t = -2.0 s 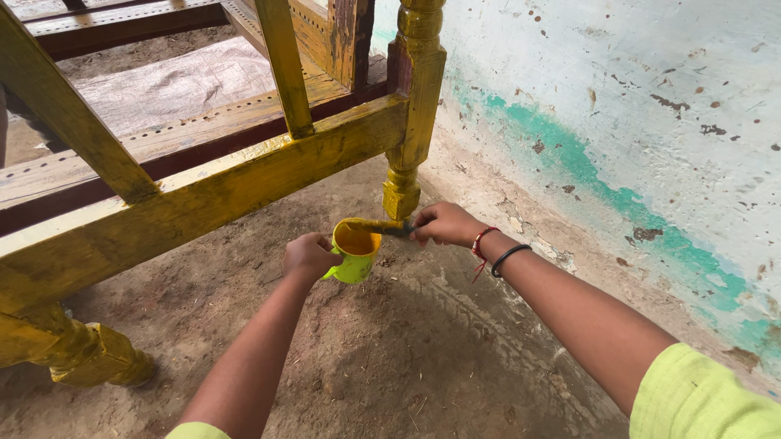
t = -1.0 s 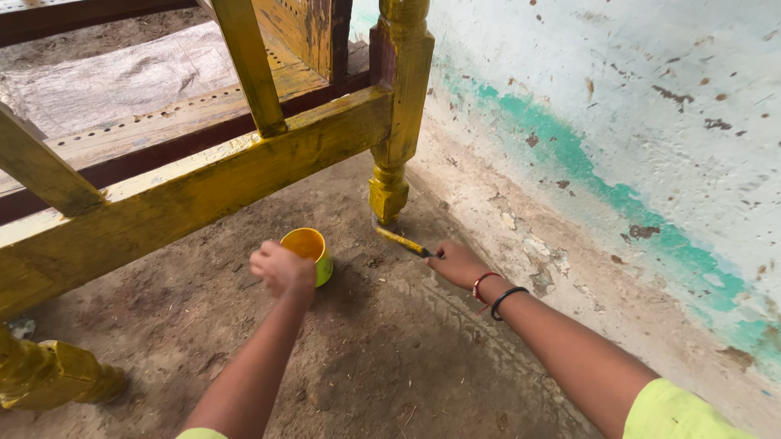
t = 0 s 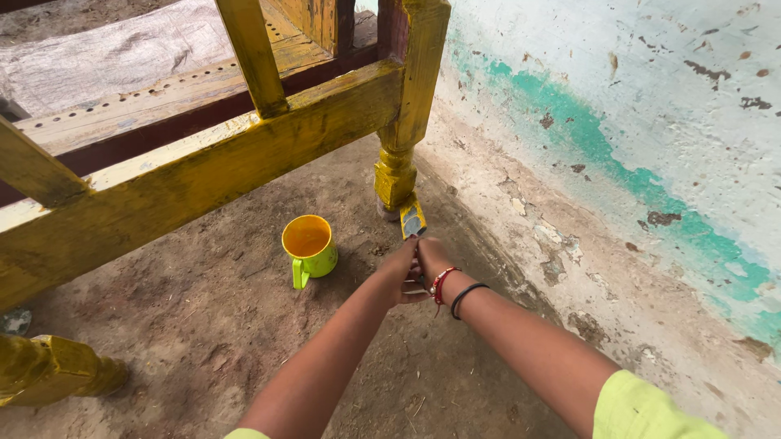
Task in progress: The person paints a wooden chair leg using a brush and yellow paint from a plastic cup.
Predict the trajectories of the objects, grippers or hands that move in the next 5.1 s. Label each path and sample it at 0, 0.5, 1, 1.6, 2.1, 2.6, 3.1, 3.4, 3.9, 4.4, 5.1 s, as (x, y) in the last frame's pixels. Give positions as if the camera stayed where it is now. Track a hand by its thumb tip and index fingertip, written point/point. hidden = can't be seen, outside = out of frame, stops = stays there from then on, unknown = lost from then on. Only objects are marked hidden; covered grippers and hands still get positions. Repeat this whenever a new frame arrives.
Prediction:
paint brush: (412, 224) (383, 236) (385, 220) (375, 222) (371, 224) (374, 226) (383, 229) (362, 216) (404, 218) (408, 218) (413, 215)
left hand: (413, 238)/(424, 261) (405, 247)/(408, 273) (400, 236)/(405, 256) (394, 231)/(388, 247) (388, 237)/(391, 254) (397, 243)/(391, 259) (398, 253)/(389, 264) (389, 233)/(385, 243) (428, 233)/(423, 245) (440, 248)/(416, 248) (407, 244)/(385, 224)
right hand: (415, 242)/(411, 249) (390, 252)/(386, 264) (388, 270)/(385, 282) (382, 254)/(379, 266) (391, 270)/(389, 282) (377, 273)/(374, 286) (373, 282)/(371, 295) (370, 251)/(367, 263) (392, 246)/(389, 259) (404, 249)/(401, 263) (423, 231)/(428, 243)

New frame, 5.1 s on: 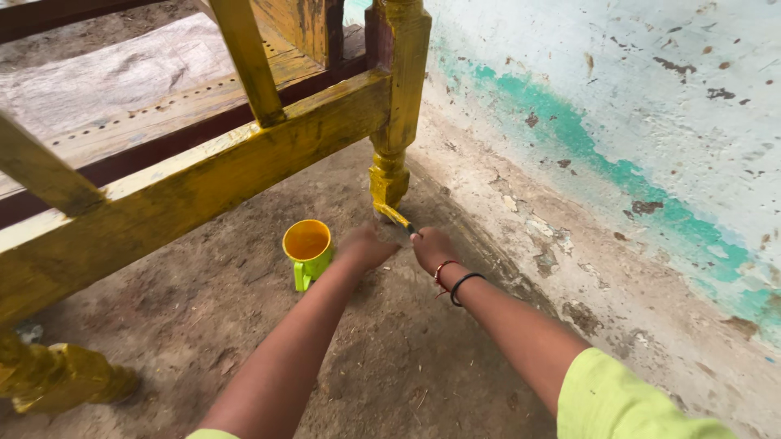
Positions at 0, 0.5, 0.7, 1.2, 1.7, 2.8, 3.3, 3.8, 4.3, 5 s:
paint brush: (402, 221) (397, 217) (432, 219) (410, 225) (415, 230) (416, 225) (400, 235) (416, 219) (385, 231) (363, 239)
left hand: (396, 249)/(374, 231) (364, 261)/(361, 220) (364, 265)/(364, 218) (379, 260)/(378, 223) (360, 251)/(359, 238) (369, 245)/(366, 239) (362, 239)/(360, 237) (356, 241)/(353, 240) (343, 248)/(339, 250) (384, 235)/(384, 265)
right hand: (412, 236)/(418, 248) (412, 231)/(420, 238) (441, 227)/(447, 237) (424, 239)/(425, 245) (422, 242)/(423, 256) (429, 228)/(436, 241) (415, 245)/(421, 259) (423, 232)/(422, 243) (395, 243)/(399, 257) (367, 254)/(363, 264)

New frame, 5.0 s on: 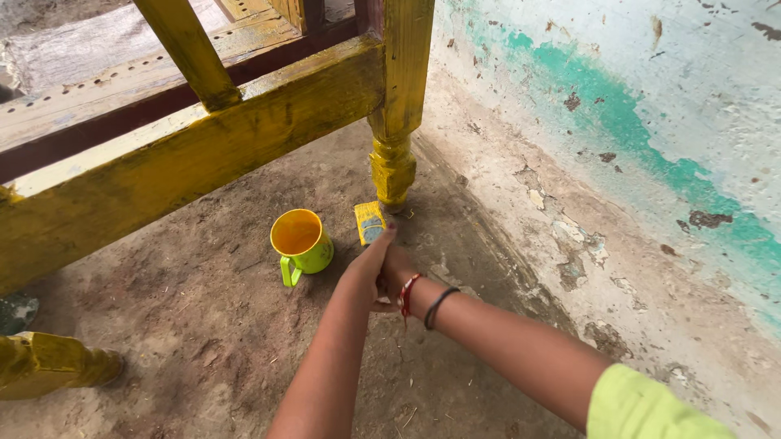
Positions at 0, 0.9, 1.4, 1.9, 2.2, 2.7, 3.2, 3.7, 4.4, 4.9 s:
paint brush: (372, 230) (389, 236) (414, 230) (412, 226) (389, 230) (418, 212) (368, 231) (397, 227) (393, 237) (369, 218)
left hand: (393, 231)/(392, 261) (403, 249)/(386, 270) (451, 243)/(443, 248) (439, 237)/(430, 248) (429, 236)/(419, 250) (450, 218)/(443, 233) (398, 244)/(395, 257) (418, 248)/(412, 258) (417, 257)/(402, 270) (399, 249)/(386, 255)
right hand: (377, 245)/(372, 256) (388, 243)/(377, 253) (421, 235)/(412, 245) (406, 258)/(412, 265) (393, 249)/(399, 257) (415, 233)/(423, 241) (363, 263)/(369, 265) (374, 271)/(380, 274) (370, 276)/(377, 281) (375, 278)/(383, 282)

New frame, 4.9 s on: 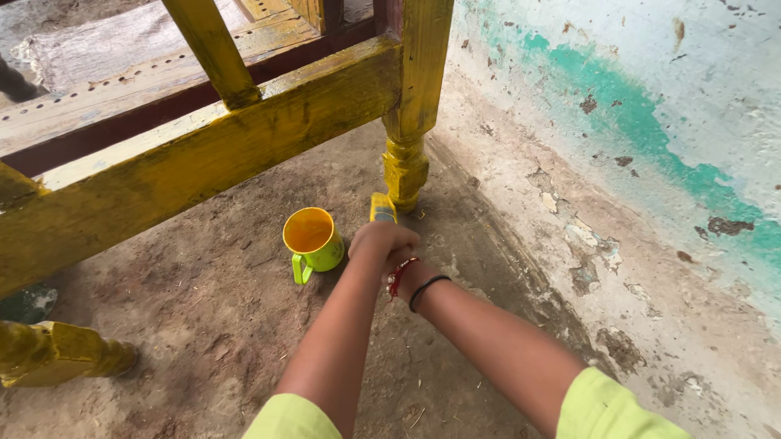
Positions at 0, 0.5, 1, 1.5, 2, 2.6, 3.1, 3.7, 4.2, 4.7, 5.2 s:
paint brush: (383, 216) (377, 213) (428, 230) (407, 226) (420, 222) (417, 219) (397, 216) (421, 220) (428, 210) (397, 237) (473, 203)
left hand: (413, 247)/(400, 253) (411, 244)/(396, 252) (446, 256)/(428, 264) (435, 242)/(425, 258) (466, 233)/(443, 249) (450, 234)/(428, 247) (440, 217)/(427, 233) (466, 232)/(460, 247) (462, 232)/(444, 240) (457, 244)/(428, 259) (504, 217)/(491, 232)
right hand: (388, 276)/(396, 280) (379, 269)/(388, 273) (417, 300)/(427, 304) (389, 250)/(394, 260) (420, 236)/(424, 248) (416, 236)/(419, 248) (404, 227)/(405, 235) (421, 238)/(418, 246) (420, 229)/(419, 236) (417, 258)/(415, 258) (468, 209)/(457, 221)

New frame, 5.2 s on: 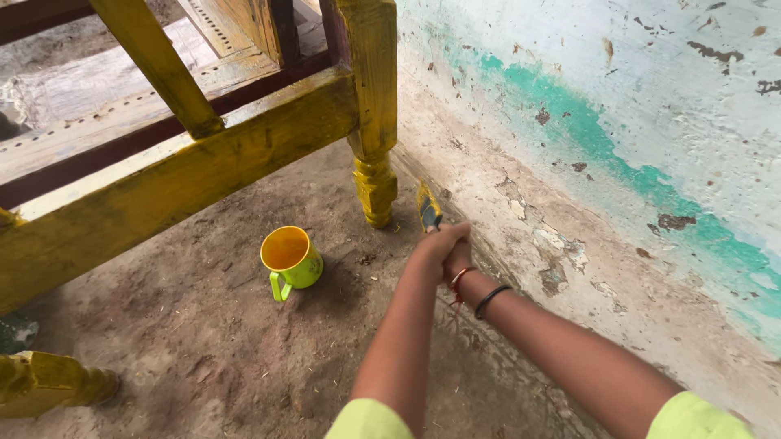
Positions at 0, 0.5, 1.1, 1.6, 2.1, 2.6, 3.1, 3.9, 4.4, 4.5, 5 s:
paint brush: (430, 213) (365, 214) (342, 194) (336, 179) (332, 178) (340, 172) (330, 192) (323, 187) (326, 182) (326, 189) (296, 177)
left hand: (458, 225)/(449, 239) (402, 227)/(395, 241) (371, 213)/(368, 227) (344, 209)/(330, 219) (340, 208)/(330, 212) (350, 205)/(332, 200) (332, 216)/(334, 231) (318, 210)/(319, 216) (314, 201)/(308, 200) (311, 206)/(305, 205) (284, 190)/(276, 191)
right hand: (425, 219)/(417, 232) (370, 228)/(361, 239) (351, 233)/(349, 236) (330, 230)/(327, 235) (324, 207)/(316, 213) (340, 200)/(329, 208) (334, 208)/(318, 223) (340, 213)/(350, 206) (339, 226)/(342, 204) (344, 226)/(346, 206) (346, 235)/(340, 216)

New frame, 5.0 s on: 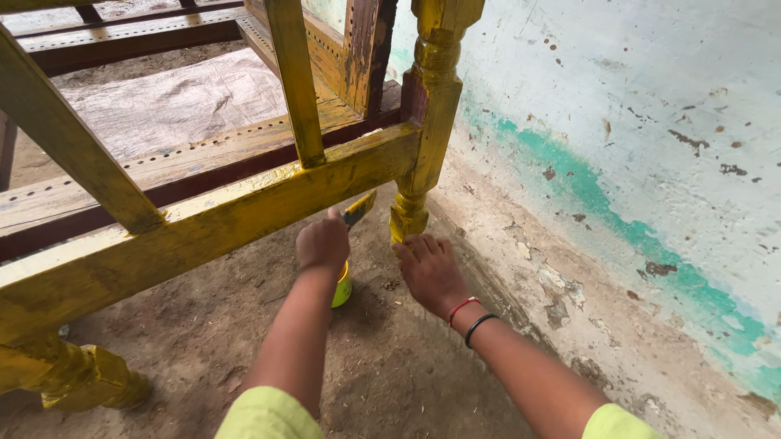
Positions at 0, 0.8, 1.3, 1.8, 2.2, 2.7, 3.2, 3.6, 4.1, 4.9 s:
paint brush: (354, 213) (352, 215) (383, 211) (352, 216) (386, 212) (351, 227) (393, 228) (376, 240) (390, 228) (384, 213)
left hand: (343, 224)/(334, 224) (345, 223)/(336, 215) (371, 226)/(366, 221) (344, 227)/(331, 225) (371, 230)/(368, 225) (334, 241)/(330, 237) (381, 243)/(378, 240) (359, 255)/(356, 247) (379, 242)/(371, 241) (369, 229)/(366, 226)
right hand: (402, 266)/(399, 249) (402, 254)/(401, 229) (405, 254)/(406, 217) (411, 249)/(414, 216) (420, 251)/(425, 218) (427, 237)/(437, 210) (422, 245)/(432, 217) (410, 235)/(416, 203) (398, 240)/(424, 203) (427, 232)/(441, 202)

